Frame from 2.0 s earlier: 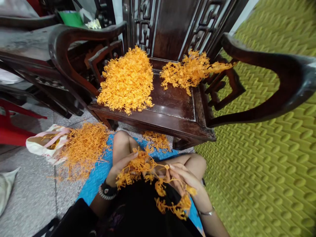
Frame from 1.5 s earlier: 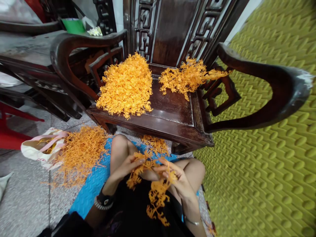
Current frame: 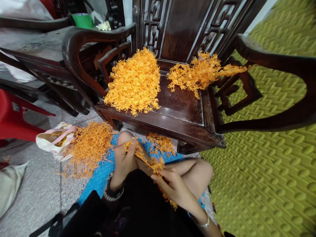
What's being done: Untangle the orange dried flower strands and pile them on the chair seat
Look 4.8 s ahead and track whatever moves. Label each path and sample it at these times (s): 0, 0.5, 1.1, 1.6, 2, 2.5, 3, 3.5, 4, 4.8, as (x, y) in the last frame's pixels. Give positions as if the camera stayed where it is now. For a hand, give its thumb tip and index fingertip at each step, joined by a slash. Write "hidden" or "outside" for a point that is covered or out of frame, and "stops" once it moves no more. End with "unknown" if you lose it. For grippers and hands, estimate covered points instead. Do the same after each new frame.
orange flower strand: (154, 167) (157, 163) (155, 165) (153, 167) (147, 171) (153, 178) (148, 170) (157, 166) (162, 172) (166, 152)
left hand: (134, 140)/(138, 154) (158, 160)/(159, 157) (154, 153)/(157, 156) (104, 143)/(115, 135) (142, 148)/(148, 152) (107, 129)/(116, 127) (152, 151)/(153, 154) (133, 140)/(141, 139) (109, 139)/(116, 155) (165, 154)/(163, 159)
right hand: (150, 175)/(160, 188) (159, 165)/(160, 147) (146, 160)/(145, 165) (161, 155)/(154, 162) (152, 161)/(152, 167) (179, 159)/(174, 166) (155, 156)/(152, 155) (159, 152)/(154, 148) (183, 157)/(178, 159) (175, 143)/(172, 130)

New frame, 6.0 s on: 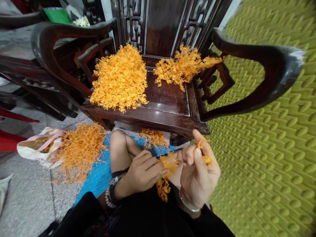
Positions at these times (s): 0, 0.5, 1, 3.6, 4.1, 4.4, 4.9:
orange flower strand: (168, 170) (158, 154) (193, 140) (141, 140) (151, 137) (155, 137) (153, 146)
left hand: (158, 165)/(159, 169) (164, 155)/(158, 153) unknown
right hand: (210, 145)/(211, 130) (200, 141)/(167, 121) (229, 145)/(240, 137) (167, 191)/(152, 173) (156, 155)/(154, 147) unknown

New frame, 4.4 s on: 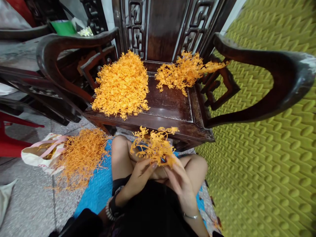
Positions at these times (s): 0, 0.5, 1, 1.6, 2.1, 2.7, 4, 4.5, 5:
orange flower strand: (156, 146) (153, 156) (162, 167) (161, 158) (158, 159) (152, 160) (150, 172) (191, 191) (160, 158)
left hand: (155, 162)/(160, 164) (126, 155)/(133, 168) (115, 156)/(126, 157) (150, 179)/(148, 154) (147, 156)/(141, 166) (137, 147)/(138, 159) (123, 157)/(130, 171) (49, 141)/(61, 136) (151, 143)/(151, 145)

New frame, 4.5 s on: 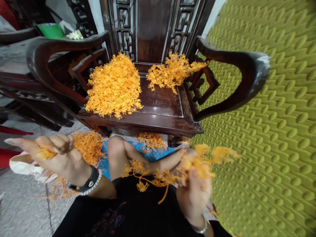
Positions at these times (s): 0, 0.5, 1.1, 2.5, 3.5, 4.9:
orange flower strand: (183, 171) (155, 148) (156, 164) (149, 154) (172, 164) hidden
small bunch of orange florets: (47, 154) hidden hidden hidden (95, 158) (94, 192)
left hand: (47, 137)/(60, 130) (146, 136)/(146, 138) (149, 156)/(144, 165) (151, 157)/(156, 152) (89, 157)/(97, 145) (105, 186)/(97, 204)
right hand: (184, 162)/(176, 161) (159, 148)/(157, 151) (163, 152)/(169, 164) (159, 154)/(149, 153) (186, 168)/(181, 170) unknown

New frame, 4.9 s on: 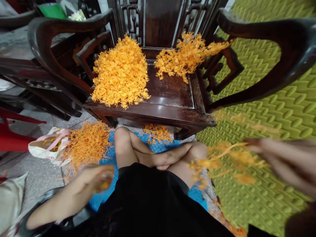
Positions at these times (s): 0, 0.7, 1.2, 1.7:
orange flower strand: hidden (185, 133) (198, 148) (189, 146)
small bunch of orange florets: (103, 182) (168, 146) (122, 97) hidden
left hand: (113, 176)/(105, 192) (179, 145)/(180, 152) (127, 93)/(134, 93) (136, 50)/(131, 50)

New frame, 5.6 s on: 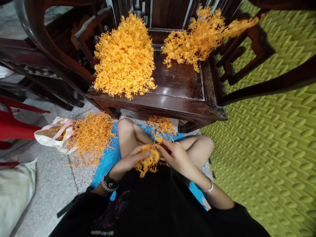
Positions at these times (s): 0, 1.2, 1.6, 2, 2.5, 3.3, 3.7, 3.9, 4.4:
orange flower strand: (150, 158) (229, 163) (195, 129) (193, 125) (182, 160) (194, 208) (207, 153) (211, 138) (207, 123)
small bunch of orange florets: hidden hidden hidden hidden hidden (147, 200) (95, 72) (123, 29) hidden
left hand: (153, 149)/(157, 151) (94, 124)/(90, 142) (137, 35)/(132, 35) (148, 34)/(140, 7) (184, 163)/(179, 171) (156, 213)/(144, 210) (105, 74)/(102, 82) (131, 33)/(128, 30) (152, 32)/(150, 17)
right hand: (156, 144)/(160, 153) (230, 162)/(233, 174) (207, 123)/(202, 138) (208, 114)/(200, 130) (190, 150)/(194, 163) (210, 213)/(218, 226) unknown

